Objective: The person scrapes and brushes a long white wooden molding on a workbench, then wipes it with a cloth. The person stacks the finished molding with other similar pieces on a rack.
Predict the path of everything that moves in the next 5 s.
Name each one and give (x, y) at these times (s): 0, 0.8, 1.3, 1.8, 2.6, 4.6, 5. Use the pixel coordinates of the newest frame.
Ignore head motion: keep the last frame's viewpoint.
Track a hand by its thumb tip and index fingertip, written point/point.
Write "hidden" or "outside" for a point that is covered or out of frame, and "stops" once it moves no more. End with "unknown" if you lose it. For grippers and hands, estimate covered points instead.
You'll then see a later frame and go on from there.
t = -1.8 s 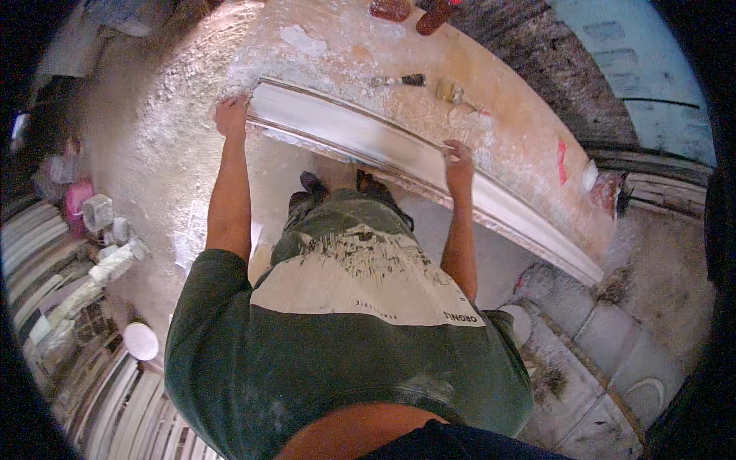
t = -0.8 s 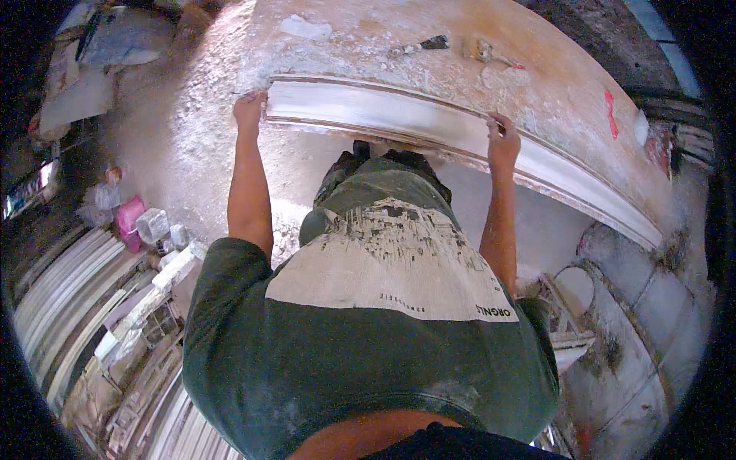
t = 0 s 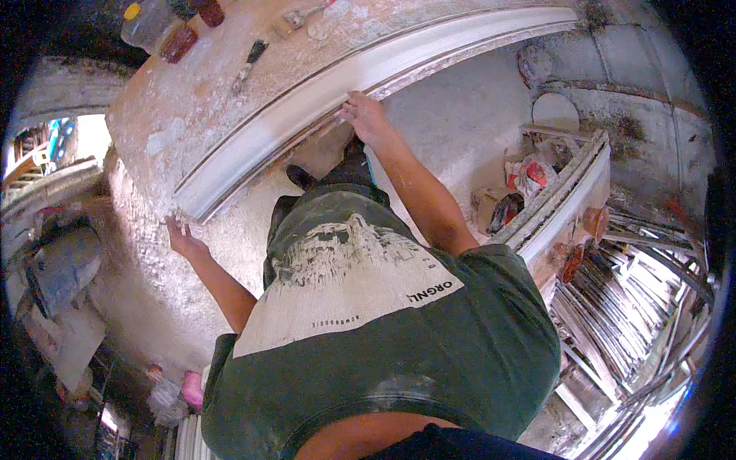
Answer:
long white molding: (374, 67) (400, 50) (417, 41) (435, 49) (427, 37) (400, 33) (402, 31)
left hand: (168, 221)/(170, 215) (303, 99)/(320, 102) (294, 117)/(288, 116) (295, 132)/(277, 137) (376, 49)/(355, 63) (399, 41)/(367, 45) (385, 107)/(370, 103)
right hand: (350, 93)/(347, 94) (334, 88)/(326, 97) (460, 58)/(451, 56) (494, 28)/(487, 33) (503, 9)/(496, 13) (452, 10)/(460, 19) (392, 42)/(392, 37)

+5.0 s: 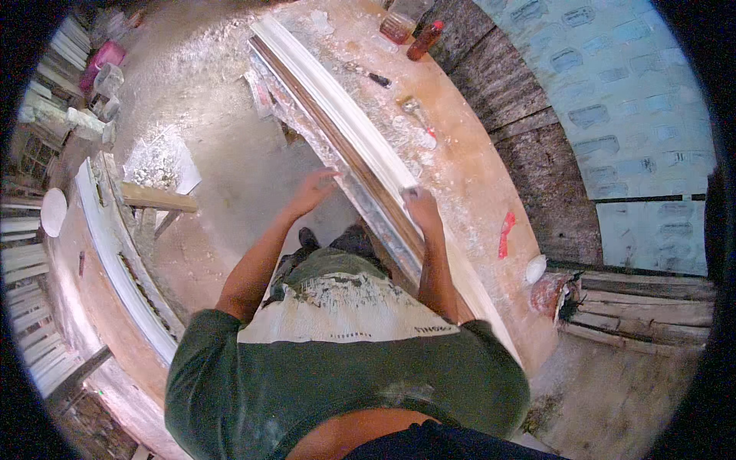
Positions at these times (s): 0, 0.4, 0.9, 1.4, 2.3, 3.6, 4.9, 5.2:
long white molding: (420, 213) (400, 235) stops
black-handled scraper: (371, 76) (371, 76) (366, 62) (290, 45) (348, 104) (480, 294) (518, 397) (520, 390)
left hand: (335, 189)/(337, 176) (273, 162)/(276, 155) (269, 102)/(273, 95) (274, 94)/(285, 76) (296, 115)/(318, 96) (408, 275)/(413, 249) (479, 341)/(486, 329) (475, 346)/(483, 334)
right hand: (402, 190)/(409, 195) (350, 87)/(355, 81) (359, 61)/(367, 54) (291, 55)/(295, 51) (348, 122)/(351, 124) (479, 304)/(481, 301) (514, 399)/(515, 400) (514, 394)/(516, 394)

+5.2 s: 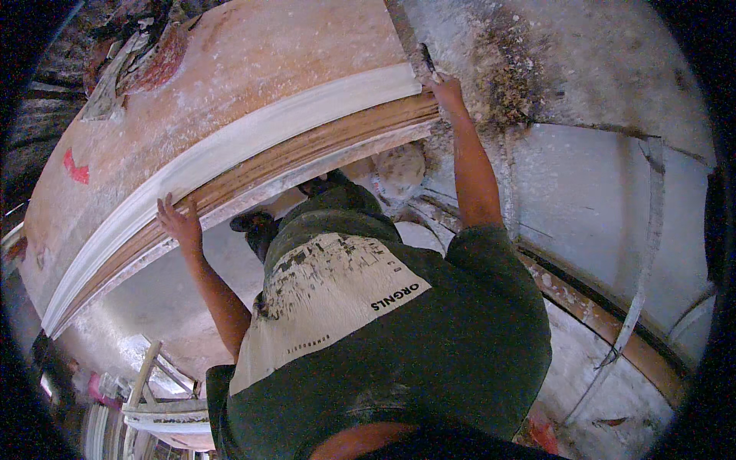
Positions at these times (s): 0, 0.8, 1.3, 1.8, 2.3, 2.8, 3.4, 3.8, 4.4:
black-handled scraper: (430, 64) (414, 62) (428, 60) (435, 97) (367, 108) (298, 107) (343, 115) (173, 211) (167, 225)
left hand: (191, 198)/(168, 192) (192, 215)/(169, 210) (200, 198)/(177, 192) (201, 206)/(179, 201) (196, 200)/(169, 198) (194, 201)/(168, 200) (195, 197)/(170, 199) (209, 199)/(181, 204) (217, 198)/(206, 193)
right hand: (424, 80)/(434, 74) (413, 77)/(424, 69) (431, 66)/(435, 59) (454, 97)/(448, 91) (389, 102)/(384, 95) (330, 106)/(322, 96) (376, 106)/(370, 98) (219, 168)/(218, 159) (252, 147)/(249, 138)

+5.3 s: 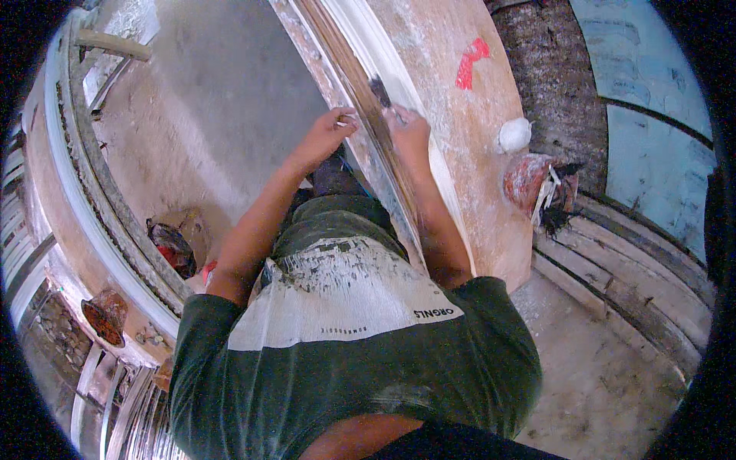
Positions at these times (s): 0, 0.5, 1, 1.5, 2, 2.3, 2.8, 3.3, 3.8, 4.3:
long white molding: (379, 52) (379, 52) (379, 52) (379, 52) (379, 52) (379, 52) (379, 52) (354, 80) (341, 83) (334, 92)
black-handled scraper: (383, 97) outside hidden hidden hidden hidden hidden hidden hidden hidden
left hand: (358, 126)/(355, 112) (313, 61)/(316, 57) outside outside unknown
right hand: (387, 108)/(398, 104) (313, 23)/(322, 23) outside unknown

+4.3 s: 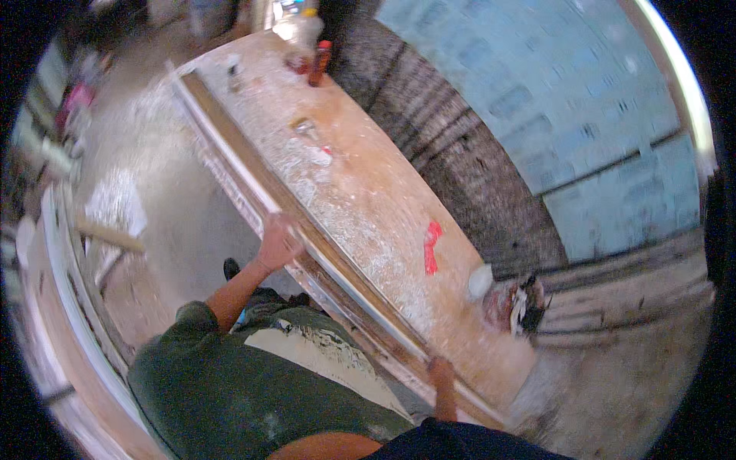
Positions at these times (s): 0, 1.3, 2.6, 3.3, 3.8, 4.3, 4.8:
long white molding: (333, 282) (294, 62) outside hidden hidden hidden hidden
left hand: (307, 241)/(297, 224) (150, 55)/(153, 50) (92, 30)/(98, 32) unknown
right hand: (429, 366)/(434, 363) (251, 250)/(262, 242) (122, 92)/(127, 90) (81, 101)/(84, 99) (63, 120)/(65, 119) (30, 170)/(35, 165) unknown

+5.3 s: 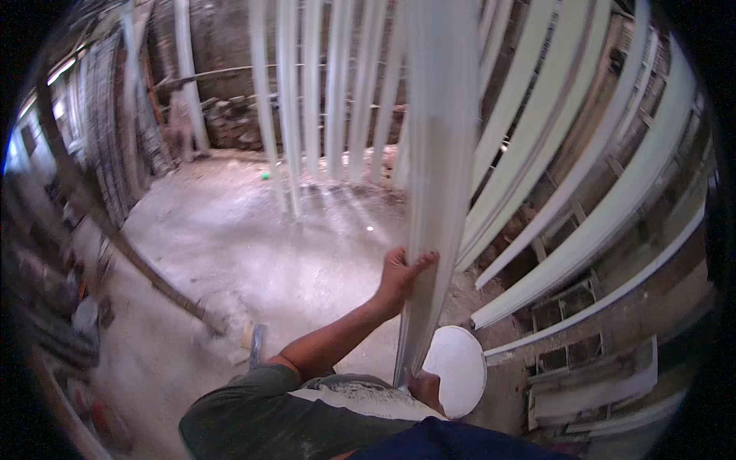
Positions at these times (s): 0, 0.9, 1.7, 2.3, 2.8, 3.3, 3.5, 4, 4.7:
long white molding: (439, 149) (483, 86) (534, 59) (533, 59) (534, 61) (534, 68) (535, 69) (539, 76) (533, 63)
left hand: (432, 254)/(431, 259) (482, 92)/(485, 101) (489, 89)/(495, 90) (502, 73)/(509, 70) (503, 73)/(510, 70) (500, 81)/(508, 76) (496, 83)/(502, 80) (494, 92)/(501, 88) (503, 76)/(511, 73)
right hand: (406, 373)/(414, 375) (459, 206)/(460, 200) (470, 171)/(462, 173) (488, 149)/(480, 151) (487, 150)/(481, 151) (482, 154)/(473, 156) (478, 159)/(469, 160) (477, 167)/(470, 167) (484, 151)/(478, 152)

